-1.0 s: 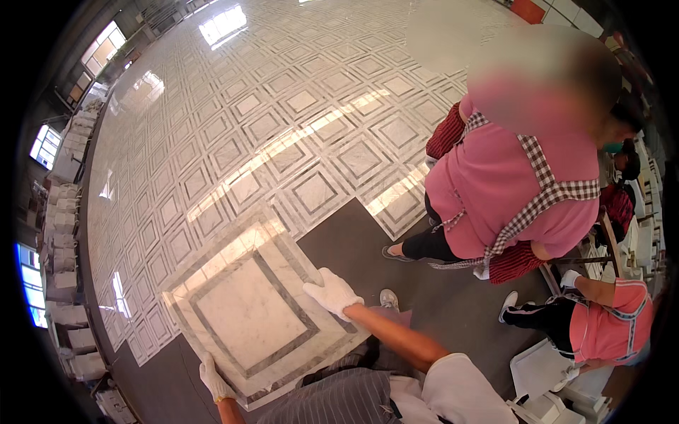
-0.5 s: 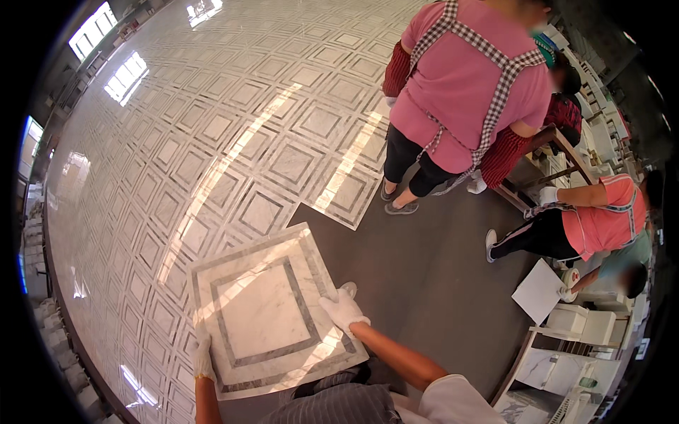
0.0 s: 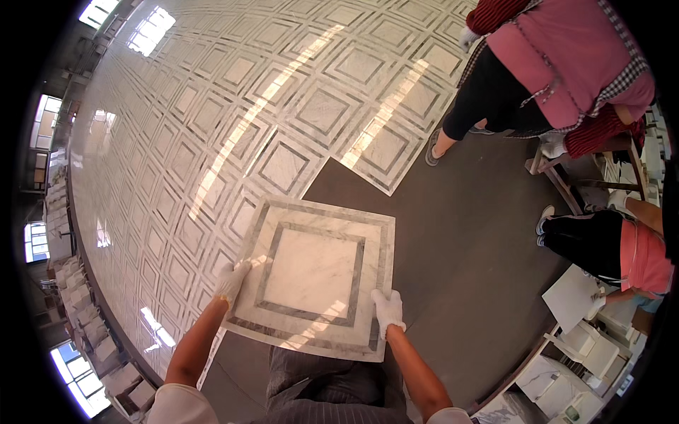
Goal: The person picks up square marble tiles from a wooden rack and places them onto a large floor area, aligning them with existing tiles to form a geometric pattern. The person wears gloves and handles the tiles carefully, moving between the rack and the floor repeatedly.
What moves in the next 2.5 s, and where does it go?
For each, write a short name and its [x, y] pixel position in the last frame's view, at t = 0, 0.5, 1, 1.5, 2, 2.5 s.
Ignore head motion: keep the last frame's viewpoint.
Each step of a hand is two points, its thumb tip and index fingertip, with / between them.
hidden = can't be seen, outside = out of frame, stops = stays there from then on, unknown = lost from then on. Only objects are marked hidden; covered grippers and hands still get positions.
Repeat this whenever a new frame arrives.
square marble tile with gray borders: [311, 272] [334, 225] [337, 212] [342, 207] stops
left hand: [247, 265]/[242, 272] [295, 208]/[288, 212] [308, 200]/[300, 202] [313, 195]/[308, 194] stops
right hand: [375, 291]/[383, 292] [368, 252]/[371, 255] [363, 239]/[364, 241] [368, 232]/[369, 234] stops

